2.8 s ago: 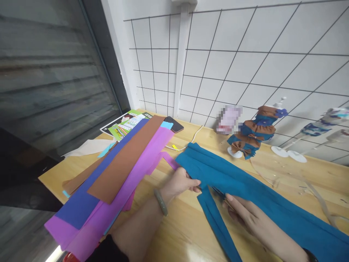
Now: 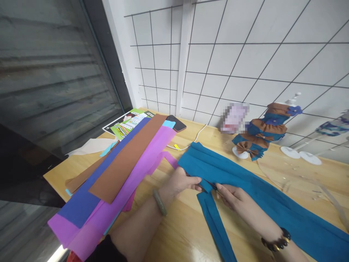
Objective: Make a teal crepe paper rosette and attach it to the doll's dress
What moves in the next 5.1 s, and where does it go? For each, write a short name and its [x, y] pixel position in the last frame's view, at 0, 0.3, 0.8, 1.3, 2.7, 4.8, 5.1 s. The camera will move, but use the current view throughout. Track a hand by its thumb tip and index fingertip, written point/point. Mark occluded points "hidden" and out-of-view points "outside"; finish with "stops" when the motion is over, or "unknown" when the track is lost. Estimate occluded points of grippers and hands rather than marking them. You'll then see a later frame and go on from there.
black and yellow thread snips: [215, 187] [215, 188] [214, 187] [207, 179] [211, 180] hidden hidden
large teal crepe paper sheet: [262, 195] [261, 195] [259, 193] [257, 190] [261, 192] [267, 225] [262, 217]
teal crepe paper strip: [216, 227] [216, 227] [214, 226] [208, 224] [210, 224] [212, 231] [213, 230]
left hand: [207, 180]/[203, 172] [207, 180]/[203, 172] [208, 181]/[205, 173] [208, 181]/[205, 176] [202, 175]/[200, 169] [212, 184]/[203, 185] [212, 183]/[206, 181]
right hand: [215, 184]/[222, 202] [216, 184]/[221, 202] [213, 181]/[216, 199] [208, 176]/[212, 194] [212, 177]/[215, 193] unknown

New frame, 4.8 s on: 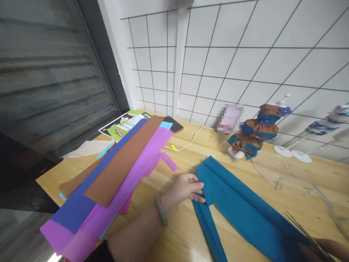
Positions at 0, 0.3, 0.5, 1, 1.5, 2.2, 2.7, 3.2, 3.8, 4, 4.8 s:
black and yellow thread snips: hidden hidden [226, 189] [226, 198] [228, 207] [227, 209] [221, 205] [217, 199] [214, 197] [214, 196] [212, 195]
large teal crepe paper sheet: [262, 222] [256, 215] [270, 211] [266, 209] [266, 210] [265, 211] [265, 211] [265, 213] [261, 212] stops
left hand: [209, 184]/[200, 185] [209, 183]/[203, 181] [208, 181]/[204, 181] [207, 182]/[204, 179] [206, 185]/[204, 180] [207, 184]/[204, 183] [208, 189]/[204, 183] [209, 191]/[206, 186] stops

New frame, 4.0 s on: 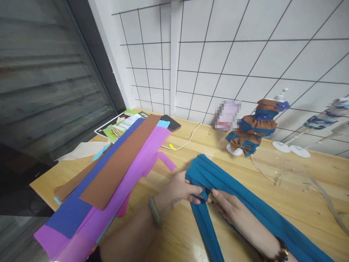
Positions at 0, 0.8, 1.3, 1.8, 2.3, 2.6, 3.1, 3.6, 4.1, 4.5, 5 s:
black and yellow thread snips: [212, 196] [210, 194] [211, 194] [212, 194] [215, 196] [213, 195] [207, 188] [206, 187] [206, 187] [206, 186] [208, 186]
left hand: [209, 191]/[206, 185] [208, 192]/[205, 186] [210, 192]/[205, 186] [204, 185]/[199, 179] [203, 185]/[198, 179] [203, 187]/[199, 180] [203, 188]/[201, 180] [204, 189]/[201, 181] [203, 189]/[201, 182] [203, 186]/[200, 179] [200, 181]/[196, 172]
right hand: [211, 190]/[214, 207] [211, 191]/[215, 207] [210, 190]/[213, 207] [212, 189]/[216, 205] [214, 190]/[214, 206] [214, 189]/[216, 208] [205, 184]/[211, 201] [205, 184]/[213, 201] [205, 184]/[214, 200] [205, 183]/[214, 199] [207, 183]/[218, 198]

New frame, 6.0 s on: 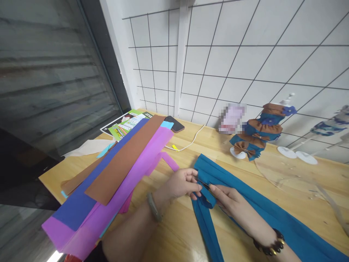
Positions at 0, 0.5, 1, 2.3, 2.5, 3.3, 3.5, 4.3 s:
black and yellow thread snips: [209, 188] [213, 187] [279, 196] [207, 207] [223, 197] [222, 204] [235, 208] [258, 208]
large teal crepe paper sheet: [263, 211] [264, 212] [260, 218] [275, 206] stops
teal crepe paper strip: [208, 231] [208, 231] [207, 228] [185, 222] [201, 216] [202, 203] [205, 200] [208, 187]
left hand: [205, 189]/[204, 183] [205, 188]/[203, 176] [187, 164]/[185, 157] [168, 150]/[166, 146] [171, 149]/[174, 148] [198, 169]/[196, 168] [193, 165]/[191, 165] [189, 162]/[186, 161]
right hand: [208, 185]/[212, 202] [213, 182]/[215, 199] [266, 210]/[270, 205] [193, 224]/[201, 219] [205, 205]/[213, 203] [207, 211]/[216, 214] [218, 219]/[228, 222] [244, 211]/[252, 218]

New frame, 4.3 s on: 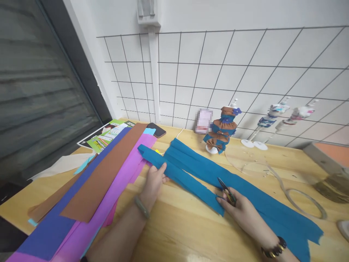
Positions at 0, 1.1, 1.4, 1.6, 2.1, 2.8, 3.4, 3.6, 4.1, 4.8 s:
black and yellow thread snips: [227, 192] [230, 193] [233, 195] [220, 198] [216, 215] stops
teal crepe paper strip: [188, 183] [186, 177] [178, 170] [175, 162] [188, 175] [191, 174] [192, 173] [190, 174] [190, 174] [185, 176]
left hand: [169, 162]/[168, 162] [184, 175]/[179, 175] [176, 168]/[169, 170] [169, 164]/[167, 163] [187, 178]/[182, 182] [170, 162]/[173, 160] [157, 156]/[158, 159] [177, 168]/[174, 170] [181, 172]/[174, 176] [182, 174]/[182, 175]
right hand: [218, 197]/[224, 201] [215, 194]/[222, 199] [219, 192]/[224, 200] [214, 200]/[215, 200] [228, 193]/[220, 194] [232, 188]/[235, 196] [232, 188]/[232, 190] [229, 188]/[228, 189] [233, 188]/[234, 184] [222, 196]/[223, 190]

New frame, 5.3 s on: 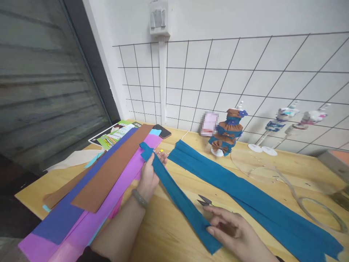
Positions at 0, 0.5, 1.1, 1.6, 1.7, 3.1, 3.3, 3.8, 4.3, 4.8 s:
black and yellow thread snips: [209, 204] [214, 197] [223, 202] [220, 200] [219, 201] [212, 198] hidden hidden hidden [219, 200]
teal crepe paper strip: [180, 199] [175, 214] [176, 220] [176, 222] [176, 222] [178, 220] [179, 224] [201, 215] [212, 206] [228, 186]
left hand: [156, 151]/[159, 151] [196, 187]/[198, 190] [205, 206]/[203, 200] [206, 211]/[209, 204] [207, 211]/[210, 205] [205, 202]/[206, 200] [212, 210]/[211, 209] [213, 220]/[214, 224] [204, 216]/[209, 220] [190, 181]/[188, 187]
right hand: [209, 226]/[201, 211] [224, 210]/[213, 206] [221, 198]/[215, 211] [219, 198]/[226, 219] [218, 198]/[228, 219] [215, 203]/[211, 198] [217, 202]/[211, 194] [231, 192]/[226, 193] unknown

